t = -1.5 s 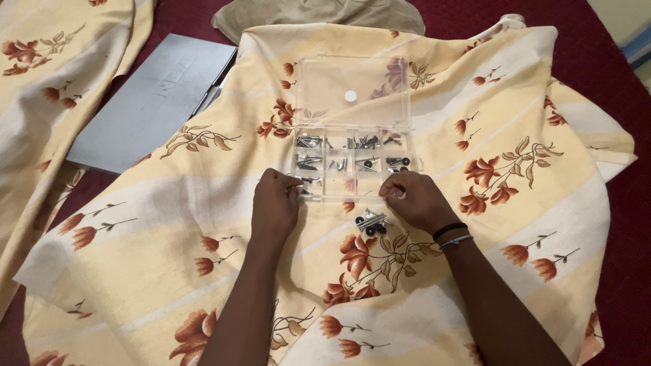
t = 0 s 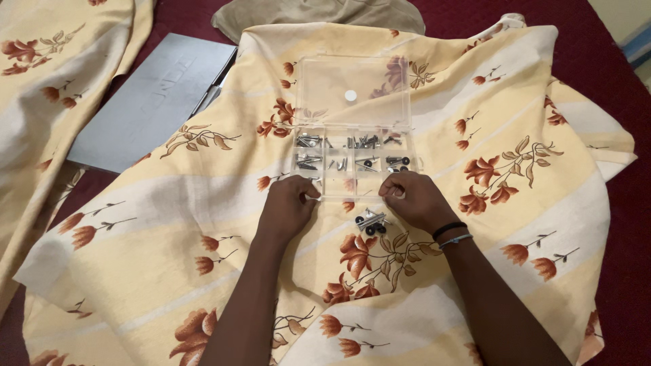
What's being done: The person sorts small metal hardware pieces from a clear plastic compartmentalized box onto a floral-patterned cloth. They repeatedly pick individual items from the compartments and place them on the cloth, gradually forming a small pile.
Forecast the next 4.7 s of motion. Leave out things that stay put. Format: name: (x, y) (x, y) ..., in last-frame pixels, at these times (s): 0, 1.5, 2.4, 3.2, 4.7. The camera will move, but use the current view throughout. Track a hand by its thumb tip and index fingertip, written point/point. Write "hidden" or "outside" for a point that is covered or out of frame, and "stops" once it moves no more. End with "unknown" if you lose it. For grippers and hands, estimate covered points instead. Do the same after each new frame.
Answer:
left hand: (312, 199)/(316, 194) (313, 198)/(315, 198) (312, 195)/(311, 196) (355, 213)/(357, 207) (300, 192)/(302, 187)

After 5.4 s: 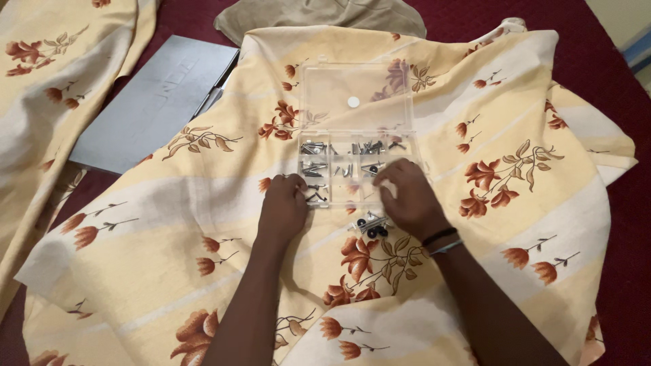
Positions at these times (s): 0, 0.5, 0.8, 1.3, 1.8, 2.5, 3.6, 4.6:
left hand: (298, 192)/(303, 188) (289, 186)/(288, 189) (288, 192)/(293, 193) (285, 194)/(293, 193) (296, 193)/(292, 194) (298, 195)/(292, 195) stops
right hand: (385, 189)/(379, 183) (301, 196)/(304, 195) (302, 192)/(303, 190) (305, 188)/(299, 190) (332, 165)/(326, 175) (382, 194)/(378, 197) (372, 187)/(369, 189) (370, 192)/(371, 196)

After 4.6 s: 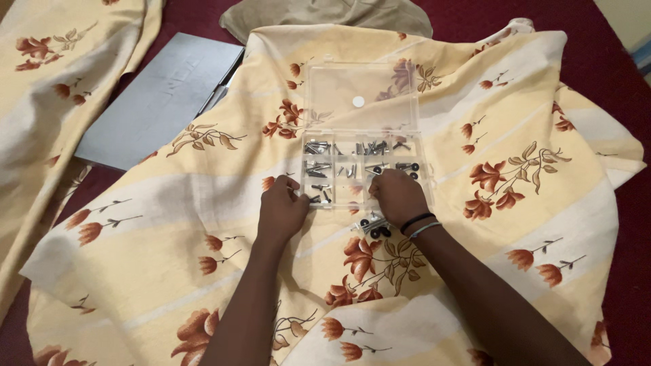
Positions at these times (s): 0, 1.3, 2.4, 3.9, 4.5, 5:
small silver screw: hidden hidden hidden hidden (343, 202) (379, 181)
left hand: (305, 197)/(295, 189) (330, 214)/(327, 187) (310, 206)/(318, 197) (308, 196)/(303, 193) (341, 202)/(334, 201) (327, 194)/(327, 187)
right hand: (375, 191)/(376, 194) (369, 203)/(370, 204) (370, 204)/(373, 208) (371, 205)/(373, 208) (347, 200)/(342, 198) (382, 187)/(383, 177)

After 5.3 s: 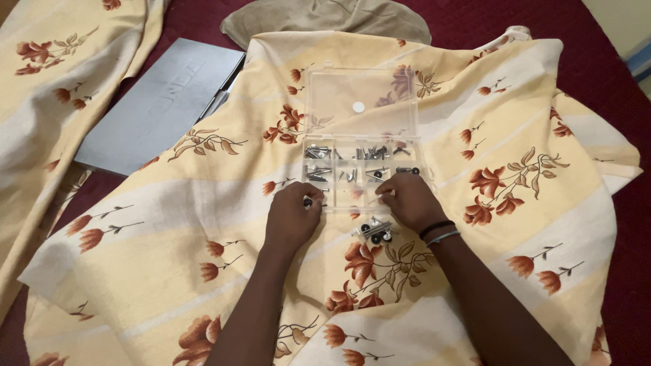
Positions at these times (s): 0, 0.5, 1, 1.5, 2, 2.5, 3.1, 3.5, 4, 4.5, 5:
left hand: (317, 200)/(319, 196) (316, 201)/(317, 198) (316, 202)/(317, 200) (315, 202)/(316, 199) (316, 203)/(316, 200) (314, 203)/(316, 200) (314, 203)/(316, 200) (310, 197)/(311, 195) (294, 192)/(298, 191) (302, 196)/(307, 189) (308, 199)/(306, 193)
right hand: (383, 197)/(381, 193) (378, 197)/(377, 194) (378, 195)/(376, 196) (387, 189)/(385, 189) (382, 194)/(375, 185) (376, 196)/(373, 193) (376, 197)/(372, 199) (377, 195)/(376, 197) (379, 192)/(378, 196) (379, 192)/(379, 192) (393, 214)/(391, 212)

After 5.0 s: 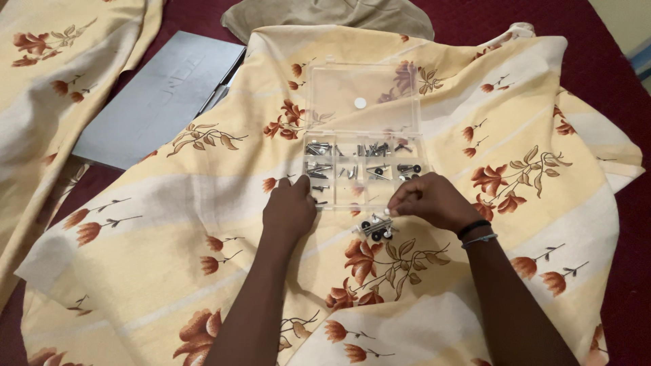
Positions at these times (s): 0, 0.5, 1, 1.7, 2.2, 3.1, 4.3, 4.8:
left hand: (309, 195)/(307, 189) (311, 191)/(308, 192) (312, 183)/(307, 181) (314, 192)/(318, 186) (316, 190)/(317, 190) (325, 193)/(328, 188) (354, 205)/(355, 199) (358, 197)/(362, 196)
right hand: (394, 211)/(393, 209) (395, 215)/(389, 214) (395, 212)/(390, 211) (396, 212)/(391, 210) (417, 188)/(410, 186) (404, 199)/(400, 198) (397, 200)/(394, 199) (396, 199)/(393, 199)

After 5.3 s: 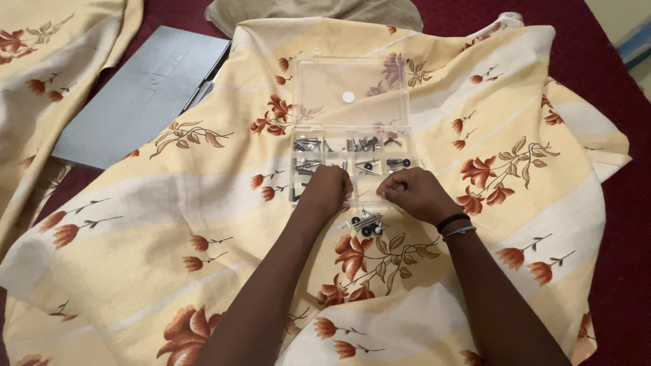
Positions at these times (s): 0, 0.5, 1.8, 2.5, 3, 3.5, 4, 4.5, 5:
left hand: (346, 189)/(347, 191) (347, 197)/(347, 191) (362, 212)/(368, 208) (281, 181)/(281, 175) (286, 188)/(287, 180) stops
right hand: (385, 193)/(383, 193) (385, 193)/(384, 193) (385, 195)/(382, 194) (378, 187)/(374, 186) (312, 218)/(300, 176) (317, 220)/(296, 189) (315, 208)/(304, 194) (320, 209)/(299, 189) (311, 207)/(298, 196)

